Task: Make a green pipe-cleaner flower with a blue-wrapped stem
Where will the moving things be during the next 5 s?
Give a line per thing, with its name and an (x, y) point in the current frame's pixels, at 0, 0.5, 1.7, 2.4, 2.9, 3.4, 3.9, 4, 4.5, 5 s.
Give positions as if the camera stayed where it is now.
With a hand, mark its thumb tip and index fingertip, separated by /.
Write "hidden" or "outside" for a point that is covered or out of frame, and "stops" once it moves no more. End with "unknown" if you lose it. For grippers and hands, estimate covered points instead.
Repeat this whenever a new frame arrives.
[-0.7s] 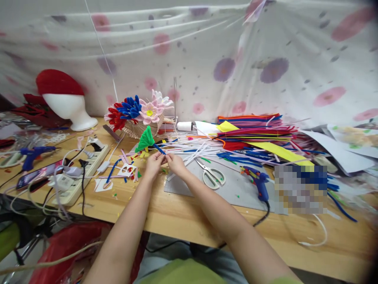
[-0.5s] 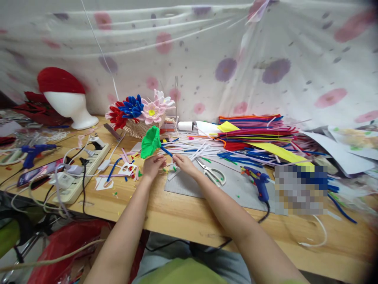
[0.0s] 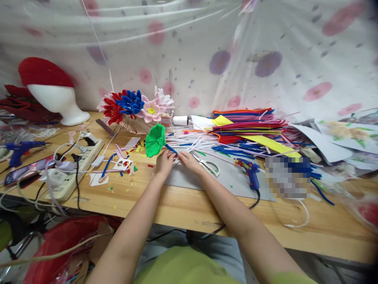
green pipe-cleaner flower with blue stem: (158, 141) (178, 132) (121, 129) (136, 129) (153, 134) (176, 132) (180, 131) (182, 131) (183, 128) (185, 126)
left hand: (176, 154)/(176, 152) (180, 163)/(177, 156) (145, 139)/(146, 139) (150, 144)/(150, 143) (168, 149)/(168, 151) unknown
right hand: (178, 152)/(178, 159) (191, 150)/(191, 157) (180, 162)/(180, 161) (185, 157)/(182, 158) (173, 157)/(174, 159) (180, 155)/(178, 158) (185, 155)/(183, 158) (186, 155)/(184, 157) (188, 153)/(186, 155) (193, 153)/(192, 155)

